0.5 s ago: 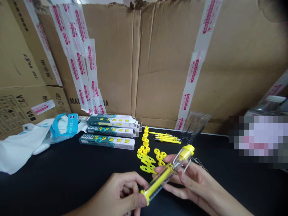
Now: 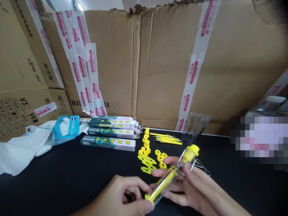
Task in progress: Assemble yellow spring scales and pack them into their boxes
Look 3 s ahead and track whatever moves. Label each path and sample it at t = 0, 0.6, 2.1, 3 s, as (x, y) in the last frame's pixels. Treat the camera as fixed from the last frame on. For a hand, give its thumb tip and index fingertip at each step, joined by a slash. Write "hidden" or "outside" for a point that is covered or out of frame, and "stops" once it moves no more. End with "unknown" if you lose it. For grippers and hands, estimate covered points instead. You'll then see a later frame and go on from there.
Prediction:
assembled yellow spring scale: (172, 175) (179, 170) (188, 159) (206, 145)
teal and white scale box: (112, 122) (112, 122) (113, 122) (128, 151)
left hand: (154, 207)/(153, 200) (120, 146)/(120, 137) (105, 126)/(108, 120) (123, 147)/(131, 150)
right hand: (184, 160)/(163, 161) (188, 150)/(174, 157) (195, 143)/(182, 148) (215, 137)/(199, 139)

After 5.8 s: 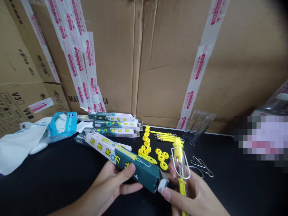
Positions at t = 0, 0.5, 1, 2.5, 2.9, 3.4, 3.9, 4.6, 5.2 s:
assembled yellow spring scale: (181, 174) (179, 179) (179, 181) (180, 184) (193, 165) (248, 146) (270, 147) (256, 150) (232, 152)
teal and white scale box: (122, 158) (120, 158) (119, 157) (130, 168) (121, 149) (148, 141) (139, 144) (136, 144) (132, 146)
left hand: (136, 162)/(129, 147) (136, 163)/(127, 146) (138, 164)/(125, 145) (136, 165)/(138, 160) (132, 165)/(127, 141) (129, 153)/(130, 139) (123, 149)/(126, 137) (120, 147)/(122, 135) (116, 149)/(118, 138)
right hand: (157, 192)/(170, 175) (156, 189)/(168, 178) (155, 189)/(165, 178) (156, 203)/(167, 186) (183, 174)/(184, 155) (221, 146)/(234, 137) (245, 138)/(272, 136) (225, 144)/(245, 138) (212, 151)/(219, 144)

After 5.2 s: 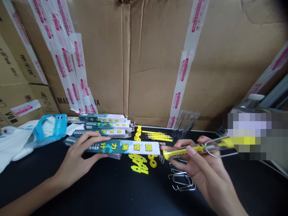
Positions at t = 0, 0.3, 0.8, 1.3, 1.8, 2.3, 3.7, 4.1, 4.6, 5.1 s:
assembled yellow spring scale: (207, 148) (200, 147) (175, 146) (184, 156) (183, 156) (175, 152) (169, 164) hidden hidden hidden
teal and white scale box: (122, 147) (123, 150) (121, 148) (126, 155) (128, 155) (126, 159) (123, 166) stops
left hand: (106, 150)/(108, 140) (107, 152)/(109, 142) (106, 152)/(107, 142) (105, 150)/(109, 146) (106, 149)/(108, 137) (105, 143)/(105, 144) (101, 144)/(107, 152) (100, 146)/(107, 152) (99, 147)/(102, 152) (99, 146)/(103, 152)
right hand: (191, 147)/(198, 141) (189, 147)/(194, 141) (188, 144)/(175, 139) (172, 160)/(171, 151) (171, 157)/(174, 151) (173, 154)/(174, 150) (168, 165)/(167, 163) (166, 162)/(162, 156) (172, 168)/(167, 162) (180, 162)/(167, 165)

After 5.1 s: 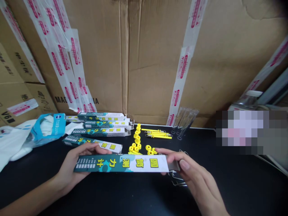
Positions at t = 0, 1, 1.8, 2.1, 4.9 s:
teal and white scale box: (122, 163) (120, 163) (120, 165) (117, 162) (97, 158)
left hand: (99, 144)/(103, 150) (98, 144)/(102, 152) (94, 150)/(101, 156) (95, 145)/(101, 152) (91, 157)/(108, 145)
right hand: (179, 159)/(166, 162) (166, 155)/(156, 148) (163, 160)/(166, 167) (165, 164)/(158, 158) unknown

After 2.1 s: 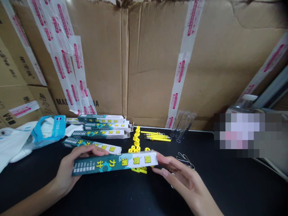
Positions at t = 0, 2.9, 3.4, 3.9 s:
teal and white scale box: (116, 163) (97, 160) (87, 153) (86, 152)
left hand: (95, 147)/(100, 154) (90, 159)/(107, 147) (74, 161)/(104, 146) (117, 189)/(133, 175)

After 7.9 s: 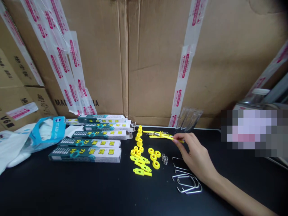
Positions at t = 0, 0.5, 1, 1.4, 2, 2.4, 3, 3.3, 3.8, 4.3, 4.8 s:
yellow rod with spring: (165, 136) (163, 144) (147, 176) (134, 154) (139, 166) (141, 169) (141, 172) (151, 193) (141, 172) (142, 172) (143, 173)
yellow ring cap: (156, 164) (156, 164) (156, 164) (156, 164) (156, 165) (160, 164) (158, 170) (149, 193) (126, 173) hidden hidden
metal S-hook: hidden hidden (192, 161) (192, 161) (192, 161) (192, 161) (192, 161) (192, 161) (189, 158) (187, 157) (186, 151)
right hand: (175, 140)/(174, 140) (177, 145)/(175, 147) (157, 179)/(154, 176) (160, 167)/(152, 158) (158, 169)/(156, 164) (161, 168)/(155, 159) (159, 177)/(152, 165) (153, 210)/(144, 189) (177, 149)/(171, 147) (189, 151)/(188, 157) (185, 146)/(187, 153)

